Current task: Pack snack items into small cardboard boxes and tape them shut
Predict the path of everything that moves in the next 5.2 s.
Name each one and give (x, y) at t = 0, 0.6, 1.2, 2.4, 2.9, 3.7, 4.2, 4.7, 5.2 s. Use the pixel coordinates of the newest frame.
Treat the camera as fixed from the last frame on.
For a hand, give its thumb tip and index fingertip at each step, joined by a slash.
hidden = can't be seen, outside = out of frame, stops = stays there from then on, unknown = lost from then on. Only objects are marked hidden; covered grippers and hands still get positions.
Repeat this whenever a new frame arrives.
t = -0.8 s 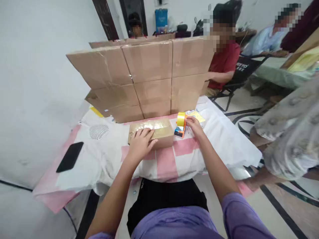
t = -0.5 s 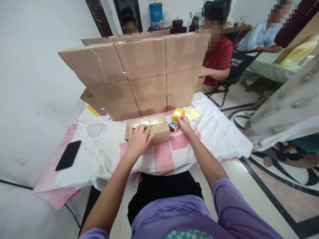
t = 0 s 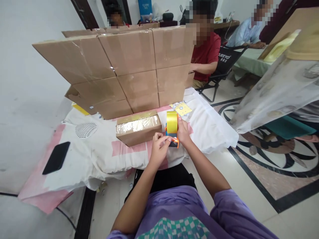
orange and blue tape dispenser with yellow roll: (172, 127) (176, 122) (179, 136) (179, 124) stops
strip of clear tape: hidden (171, 143) hidden (149, 140) hidden hidden hidden hidden hidden
left hand: (170, 138)/(173, 140) (174, 151)/(174, 155) (165, 153)/(165, 157) (149, 142)/(149, 141) (136, 139)/(128, 131) (141, 134)/(138, 127) (142, 134)/(138, 127) (142, 134)/(137, 126) (162, 118)/(163, 118)
right hand: (178, 117)/(176, 127) (187, 107)/(179, 115) (192, 118)/(187, 127) (150, 139)/(149, 140) (144, 116)/(145, 119) (183, 100)/(182, 100) (181, 109)/(181, 110) (184, 105)/(184, 106) (184, 102)/(185, 105)

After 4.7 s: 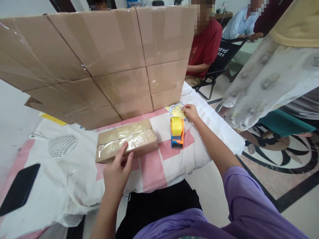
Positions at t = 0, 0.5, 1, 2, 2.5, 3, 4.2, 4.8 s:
small taped cardboard box: (127, 141) (122, 142) (122, 142) (122, 142) (122, 142) (122, 142) (134, 145) (133, 145)
small blue and white label: hidden hidden (175, 120) (176, 126) (194, 123) (195, 125) hidden (161, 142)
left hand: (131, 153)/(125, 143) (156, 135)/(158, 135) (170, 122)/(173, 123) (168, 135)/(171, 138) (175, 108)/(176, 108) unknown
right hand: (182, 108)/(182, 109) (183, 108)/(183, 110) (178, 121)/(177, 124) (178, 122)/(179, 127) (197, 121)/(194, 125) (196, 123)/(192, 126) (166, 148)/(164, 148) (158, 144)/(161, 141)

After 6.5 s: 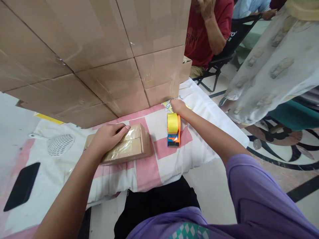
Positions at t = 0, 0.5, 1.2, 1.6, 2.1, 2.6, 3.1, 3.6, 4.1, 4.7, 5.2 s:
small taped cardboard box: (122, 144) (121, 145) (122, 146) (121, 146) (122, 146) (120, 151) (113, 180) (245, 132) (194, 79) (194, 84) (194, 84)
small blue and white label: (170, 104) (172, 99) (149, 144) hidden hidden hidden hidden hidden hidden (198, 91) (198, 91)
left hand: (129, 127)/(125, 135) (128, 127)/(126, 133) (129, 127)/(128, 131) (128, 127)/(127, 132) (128, 127)/(127, 131) (128, 131)/(127, 134) (106, 154)/(113, 146) (135, 167)/(138, 156) (147, 167)/(148, 154) (129, 156)/(126, 150) (131, 148)/(128, 146)
right hand: (170, 110)/(170, 107) (175, 100)/(169, 97) (150, 141)/(148, 144) (149, 143)/(147, 144) (149, 149)/(144, 140) (142, 164)/(144, 142) (132, 198)/(143, 145) (263, 154)/outside (191, 94)/(211, 81) (205, 113)/(226, 97) (202, 133)/(212, 122)

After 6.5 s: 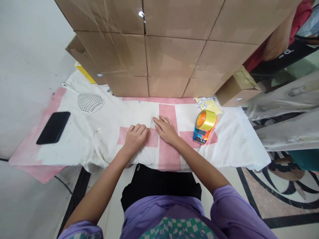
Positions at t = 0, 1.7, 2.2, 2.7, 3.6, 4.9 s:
open cardboard box with flaps: hidden (17, 38) (107, 112) (161, 106) (159, 99) (160, 95)
strip of clear tape: (154, 123) hidden hidden hidden (155, 132) (151, 132)
left hand: (146, 131)/(147, 134) (152, 134)/(151, 133) unknown
right hand: (156, 125)/(152, 119) (24, 26)/(10, 23) (158, 100)/(157, 98) (192, 107)/(197, 105) (165, 116)/(173, 106) (153, 130)/(153, 133)

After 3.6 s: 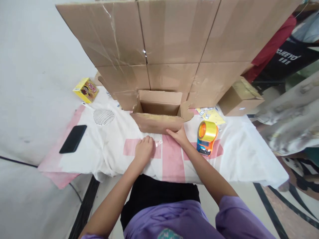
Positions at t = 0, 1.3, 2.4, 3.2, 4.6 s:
strip of clear tape: (159, 143) (155, 143) (154, 146) (161, 152) hidden
left hand: (150, 143)/(152, 144) (152, 148)/(151, 139) (151, 148)/(150, 139) (149, 147)/(150, 139) (102, 94)/(102, 94)
right hand: (167, 128)/(174, 118) (156, 141)/(156, 144) (154, 141)/(157, 146) (159, 147)/(168, 151) (107, 145)/(114, 149)

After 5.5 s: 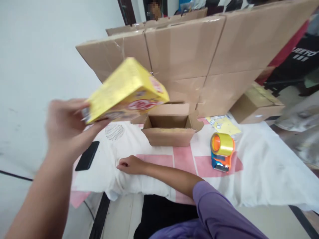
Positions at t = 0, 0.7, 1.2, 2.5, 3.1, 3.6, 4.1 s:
open cardboard box with flaps: (168, 126) (168, 126) (168, 126) (170, 137) (169, 137) (170, 138) (172, 132)
yellow snack box: (127, 93) (171, 128) (169, 129) (168, 135) (168, 134) (166, 138) (166, 138)
left hand: (112, 128)/(92, 109) (156, 130)/(158, 129) (143, 133)/(145, 122) (159, 140)/(158, 134) (159, 138)/(161, 131) (138, 167)/(145, 132) (158, 137)/(155, 130)
right hand: (117, 170)/(124, 170) (202, 163)/(200, 170) (199, 131)/(199, 121) (195, 144)/(196, 133) (195, 143)/(196, 132) (205, 139)/(200, 127) (206, 141)/(189, 127)

